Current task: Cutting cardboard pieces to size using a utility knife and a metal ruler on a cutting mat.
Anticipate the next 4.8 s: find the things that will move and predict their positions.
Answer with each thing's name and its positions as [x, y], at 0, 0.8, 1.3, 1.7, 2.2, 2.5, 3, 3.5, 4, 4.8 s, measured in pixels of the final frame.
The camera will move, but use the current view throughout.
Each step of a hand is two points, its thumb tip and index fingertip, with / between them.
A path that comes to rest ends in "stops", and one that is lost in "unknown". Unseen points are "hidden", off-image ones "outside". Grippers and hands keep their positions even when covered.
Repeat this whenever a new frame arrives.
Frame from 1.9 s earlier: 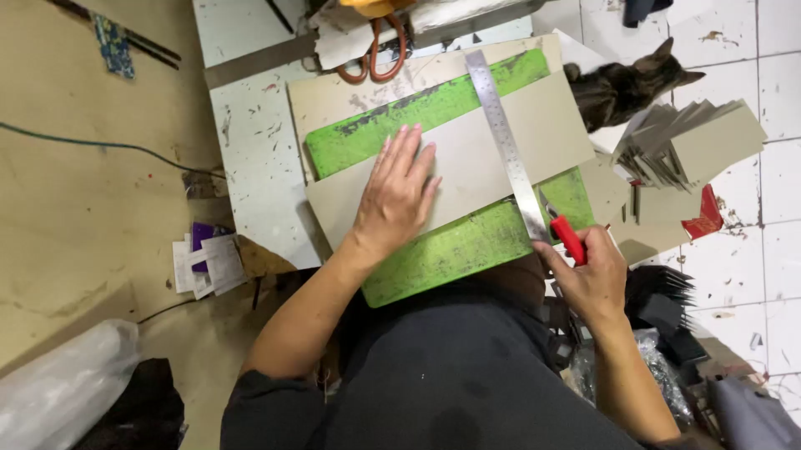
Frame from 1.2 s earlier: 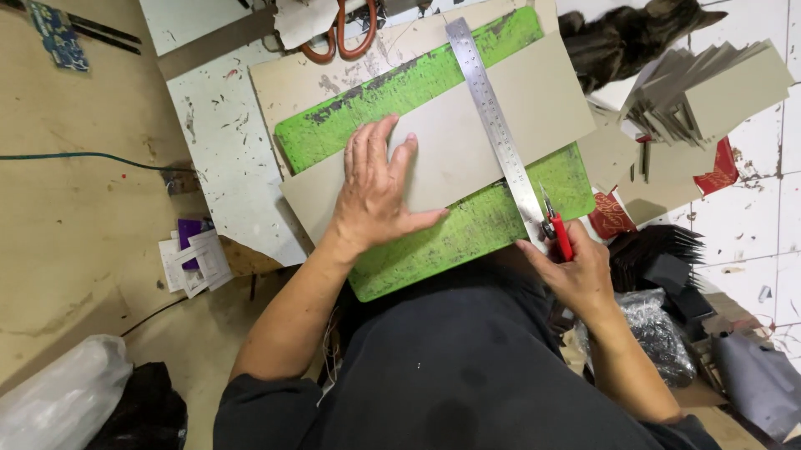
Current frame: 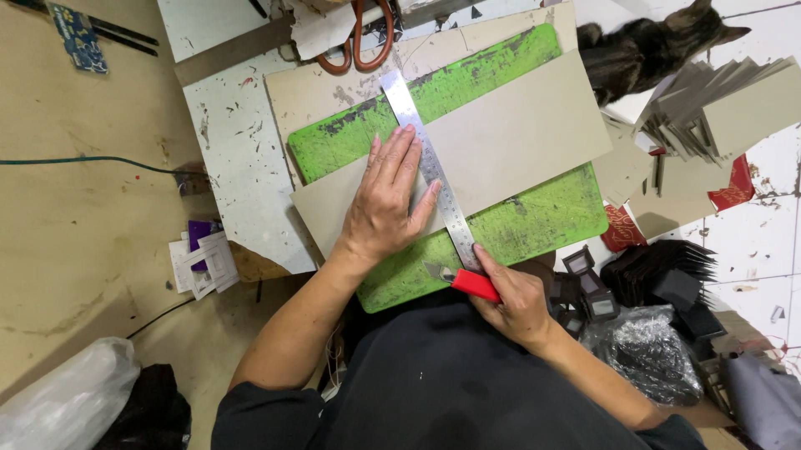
metal ruler: [431, 169] [431, 169] [430, 167] [432, 168] [432, 168] [432, 169] [433, 169] [433, 170] [432, 170] [440, 192]
red utility knife: [473, 284] [469, 285] [467, 287] [474, 285] [474, 285] [473, 287] [473, 286] [471, 283] [471, 283] [530, 234]
left hand: [440, 184]/[422, 142] [432, 174]/[423, 141] [427, 174]/[421, 141] [426, 172]/[422, 141] [425, 172]/[421, 141] [425, 172]/[421, 141] [425, 172]/[421, 141] [425, 174]/[421, 141] [426, 175]/[421, 141] [462, 218]/[419, 146]
right hand: [468, 289]/[474, 252] [468, 288]/[472, 252] [467, 290]/[471, 252] [469, 288]/[474, 248] [470, 288]/[475, 252] [472, 289]/[475, 252] [470, 288]/[473, 251] [476, 285]/[474, 251] [471, 285]/[469, 250] [527, 255]/[527, 220]

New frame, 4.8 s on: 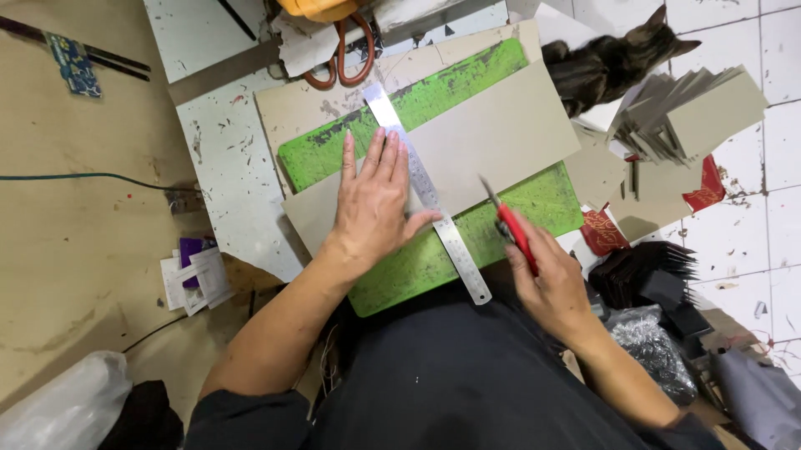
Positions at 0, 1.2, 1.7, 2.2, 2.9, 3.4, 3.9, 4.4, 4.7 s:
red utility knife: [512, 228] [478, 259] [428, 158] [469, 245] [428, 158] [472, 258] [430, 164] [458, 230] [479, 259]
left hand: [448, 216]/[404, 150] [447, 223]/[408, 146] [438, 227]/[403, 154] [443, 225]/[403, 151] [440, 226]/[402, 154] [439, 228]/[401, 153] stops
right hand: [511, 249]/[508, 215] [502, 313]/[486, 260] [450, 203]/[435, 154] [493, 300]/[476, 247] [451, 205]/[437, 154] [498, 312]/[478, 258] [459, 215]/[441, 164] [482, 290]/[466, 232] [515, 311]/[491, 259]

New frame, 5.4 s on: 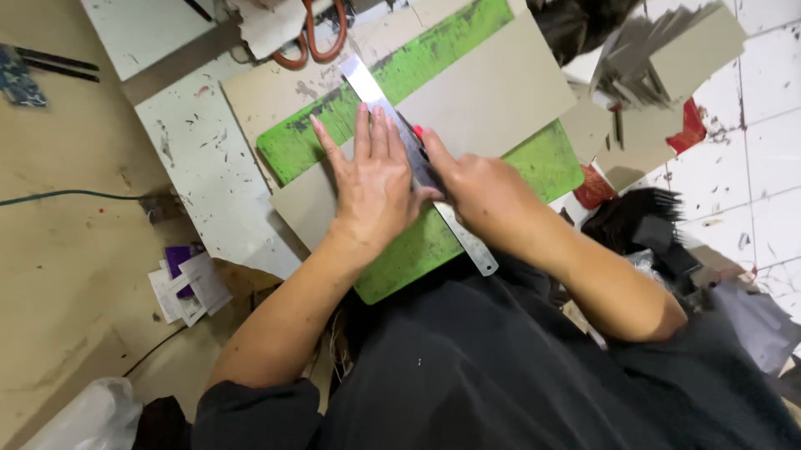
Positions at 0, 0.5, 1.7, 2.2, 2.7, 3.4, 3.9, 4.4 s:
red utility knife: [421, 134] [483, 195] [449, 152] [445, 177] [456, 163] [471, 217] [416, 123] [470, 218]
right hand: [437, 193]/[427, 131] [522, 257]/[493, 199] [481, 210]/[454, 154] [475, 230]/[451, 183] [489, 224]/[461, 169] [506, 268]/[481, 216] [444, 174]/[421, 119] [502, 271]/[477, 218]

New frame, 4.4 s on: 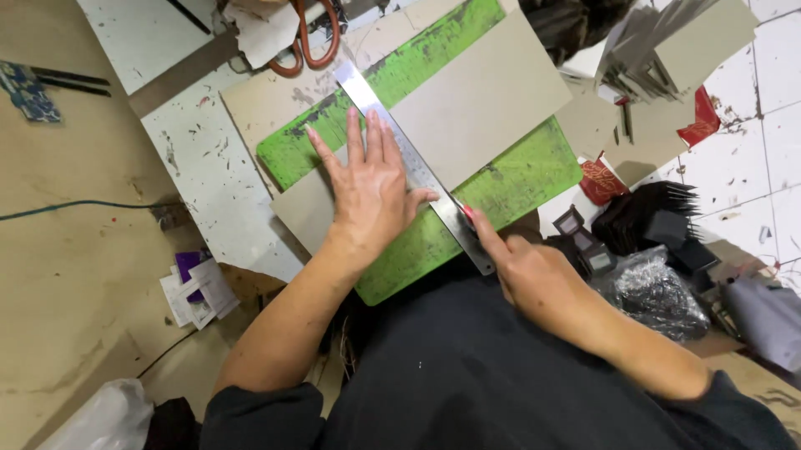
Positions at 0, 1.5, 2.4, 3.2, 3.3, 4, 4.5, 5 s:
metal ruler: [414, 169] [420, 160] [360, 122] [506, 55] [515, 61] [503, 67] [504, 69] [509, 87]
red utility knife: [469, 215] [493, 240] [424, 177] [596, 135] [590, 141] [555, 161] [538, 144] [453, 147]
stack of grey cardboard sheets: [428, 138] [424, 149] [427, 132] [413, 142] [412, 143] [420, 135] [349, 167] [353, 190]
small grey cardboard rectangle: hidden [360, 199] [284, 213] [401, 152] [400, 153] [408, 143] [350, 182] [353, 207]
left hand: [433, 199]/[384, 126] [304, 207]/[243, 197] [207, 211]/[203, 206] [343, 150]/[316, 143] [350, 147]/[320, 137] [363, 135]/[327, 128] [307, 214]/[284, 190] [313, 234]/[255, 220]
right hand: [503, 268]/[476, 215] [475, 251]/[480, 214] [426, 193]/[424, 155] [553, 148]/[586, 151] [556, 150]/[582, 143] [535, 167]/[553, 144] [535, 156]/[548, 134] [427, 178]/[446, 86]

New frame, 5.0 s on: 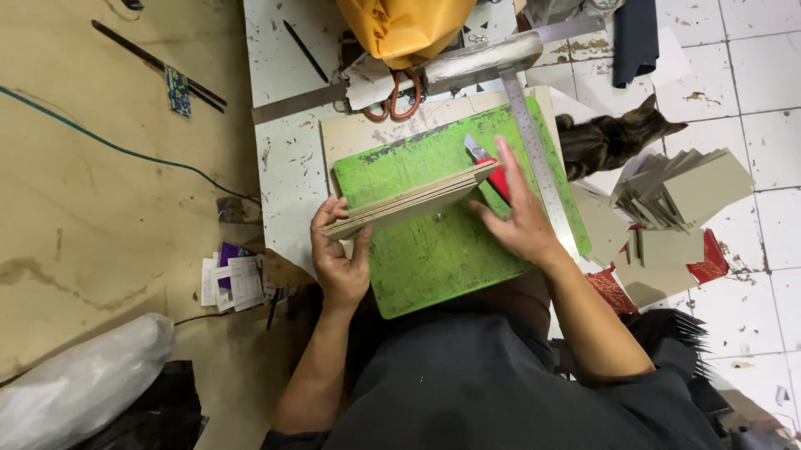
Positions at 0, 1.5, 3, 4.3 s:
stack of grey cardboard sheets: [408, 202] [436, 234] [447, 221] [692, 247]
small grey cardboard rectangle: [407, 211] [437, 235] [413, 205] [418, 217]
left hand: [369, 226]/[330, 201] [443, 298]/[405, 191] [379, 200]/[372, 193] [403, 203]/[394, 197]
right hand: [469, 204]/[499, 140] [485, 226]/[480, 198] [530, 243]/[536, 216] [630, 287]/[625, 285]

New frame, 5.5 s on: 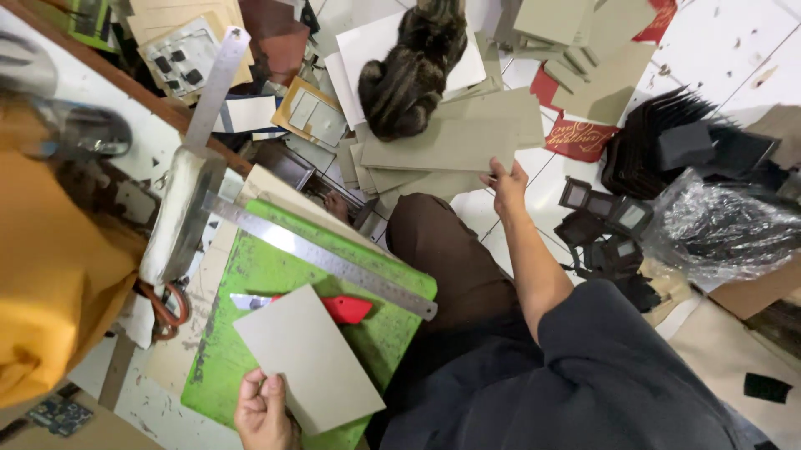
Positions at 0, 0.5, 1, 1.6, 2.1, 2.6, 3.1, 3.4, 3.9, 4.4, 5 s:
red utility knife: [323, 306] [323, 306] [323, 306] [312, 302] [303, 298] [368, 331] [314, 376] [356, 360] [375, 339] [368, 358] [365, 389]
small grey cardboard rectangle: [309, 359] [307, 360] [307, 371] outside outside [290, 426] outside [274, 442] [297, 424] [288, 435] [284, 449]
stack of long grey cardboard strips: [441, 145] [468, 199] [514, 296] outside [222, 390] [247, 350] [149, 403] [163, 382] [244, 341] [210, 370] [201, 390]
left hand: [274, 378]/[267, 372] [271, 380]/[266, 375] [270, 393]/[267, 382] outside outside outside outside outside outside outside outside
right hand: [492, 159]/[497, 154] [502, 214]/[504, 223] [557, 276]/[568, 287] outside [314, 329]/[301, 302] [329, 370]/[347, 369] [274, 415]/[281, 419] [323, 395]/[310, 384] [339, 374]/[332, 364] [330, 393]/[326, 390] [334, 408]/[321, 406]

